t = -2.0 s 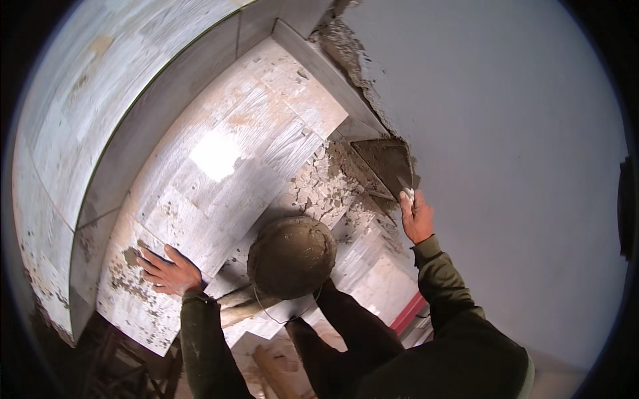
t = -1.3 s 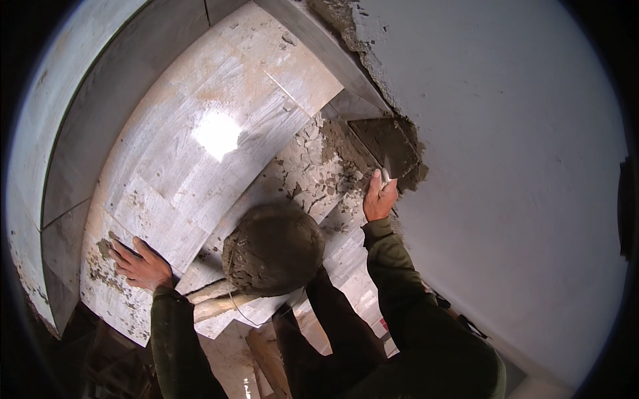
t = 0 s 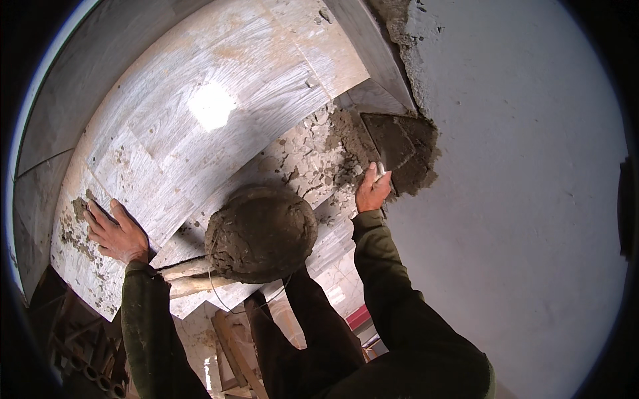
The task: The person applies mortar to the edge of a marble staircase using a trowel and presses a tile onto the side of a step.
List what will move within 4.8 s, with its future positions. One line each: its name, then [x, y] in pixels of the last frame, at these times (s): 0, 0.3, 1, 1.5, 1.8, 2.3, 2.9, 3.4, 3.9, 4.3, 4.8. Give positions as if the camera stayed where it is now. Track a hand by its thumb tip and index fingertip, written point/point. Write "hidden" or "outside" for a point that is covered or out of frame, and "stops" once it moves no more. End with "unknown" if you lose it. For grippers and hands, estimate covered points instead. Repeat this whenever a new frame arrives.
metal trowel with white handle: [392, 152] [387, 150] [379, 145] [375, 145] [367, 142] [363, 149] [366, 156] [356, 151] [356, 144] [352, 144] [352, 149]
right hand: [374, 165]/[382, 157] [366, 165]/[371, 164] [361, 159]/[367, 155] [356, 158]/[359, 159] [354, 158]/[356, 162] [351, 164]/[355, 166] [356, 166]/[360, 168] [348, 164]/[353, 165] [345, 158]/[350, 160] [342, 158]/[347, 160] [344, 168]/[352, 166]

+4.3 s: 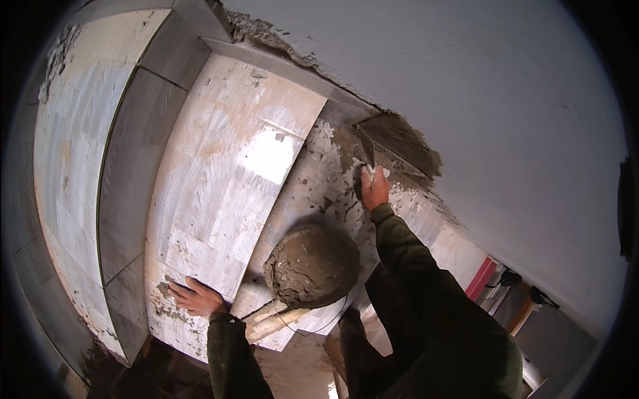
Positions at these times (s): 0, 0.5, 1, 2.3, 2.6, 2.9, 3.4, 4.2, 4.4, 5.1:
metal trowel with white handle: [367, 154] [370, 158] [373, 160] [388, 150] [388, 148] [382, 145] [385, 153] [375, 150] [375, 152] [382, 148]
right hand: [364, 171]/[371, 170] [371, 179]/[378, 172] [377, 180]/[387, 168] [393, 168]/[403, 167] [391, 168]/[400, 167] [386, 165]/[396, 164] [390, 172]/[400, 170] [384, 168]/[391, 160] [383, 169]/[391, 163] [392, 169]/[400, 164]

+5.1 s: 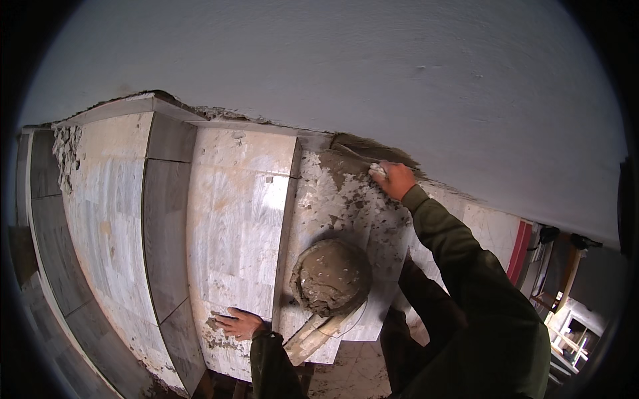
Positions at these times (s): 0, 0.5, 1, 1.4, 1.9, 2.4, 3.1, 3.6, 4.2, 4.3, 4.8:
metal trowel with white handle: [359, 159] [372, 156] [367, 146] [364, 144] [363, 145] [375, 158] [398, 182] [397, 179] [377, 147] [365, 154] [373, 137]
left hand: [229, 309]/[216, 318] [230, 308]/[214, 317] [233, 307]/[217, 315] [233, 306]/[217, 315] [234, 307]/[217, 316] [233, 306]/[218, 315] [225, 307]/[212, 319] [246, 274]/[225, 281] unknown
right hand: [373, 173]/[381, 166] [387, 172]/[398, 168] [387, 159]/[401, 153] [378, 150]/[394, 138] [367, 146]/[383, 133] [394, 173]/[405, 165] [415, 200]/[418, 189] [401, 195]/[403, 182] [391, 168]/[394, 161] [383, 173]/[386, 166] [396, 160]/[406, 156]

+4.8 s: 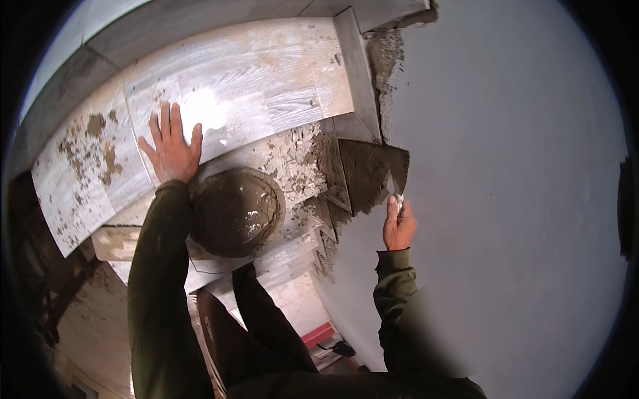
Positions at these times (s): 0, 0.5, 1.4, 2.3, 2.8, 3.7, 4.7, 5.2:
metal trowel with white handle: [397, 175] [399, 165] [398, 150] [391, 145] [389, 143] [367, 142] [379, 161] [369, 159]
right hand: [394, 199]/[394, 203] [400, 188]/[401, 193] [409, 173]/[417, 175] [406, 166]/[416, 164] [397, 160]/[413, 162] [375, 158]/[389, 157] [405, 165]/[390, 154] [390, 157]/[377, 148]

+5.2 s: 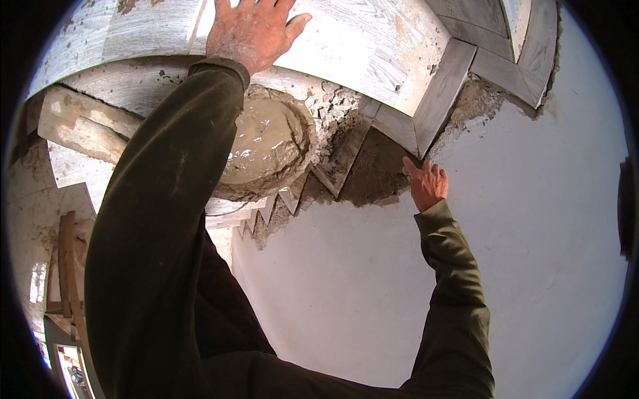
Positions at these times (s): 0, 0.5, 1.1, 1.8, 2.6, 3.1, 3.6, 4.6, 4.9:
metal trowel with white handle: [397, 163] [392, 158] [380, 147] [411, 173] [372, 148] [372, 194] [261, 235] [283, 252] [318, 209]
right hand: [417, 173]/[410, 159] [408, 165]/[401, 152] [395, 152]/[391, 142] [430, 190]/[423, 176] [387, 163]/[387, 154] [372, 217]/[380, 207] [254, 258]/[252, 254] [270, 271]/[270, 270] [310, 218]/[309, 218]

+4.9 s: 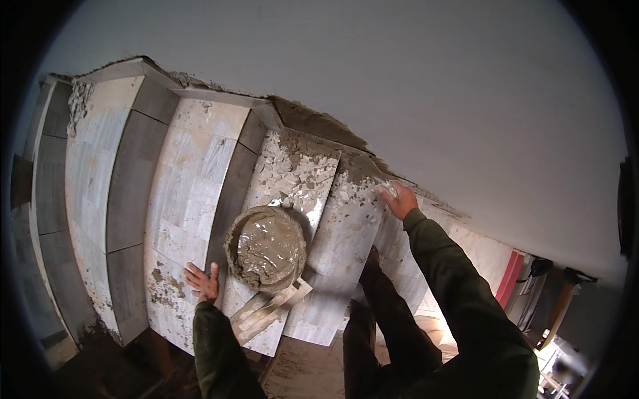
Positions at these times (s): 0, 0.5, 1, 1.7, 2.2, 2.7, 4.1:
metal trowel with white handle: [377, 180] [360, 154] [349, 150] [330, 135] [332, 133] [335, 136] [292, 94]
right hand: [381, 193]/[389, 189] [366, 169]/[375, 169] [351, 163]/[359, 164] [339, 153]/[349, 156] [337, 149]/[348, 153] [338, 150]/[351, 154] [325, 109]/[327, 95]

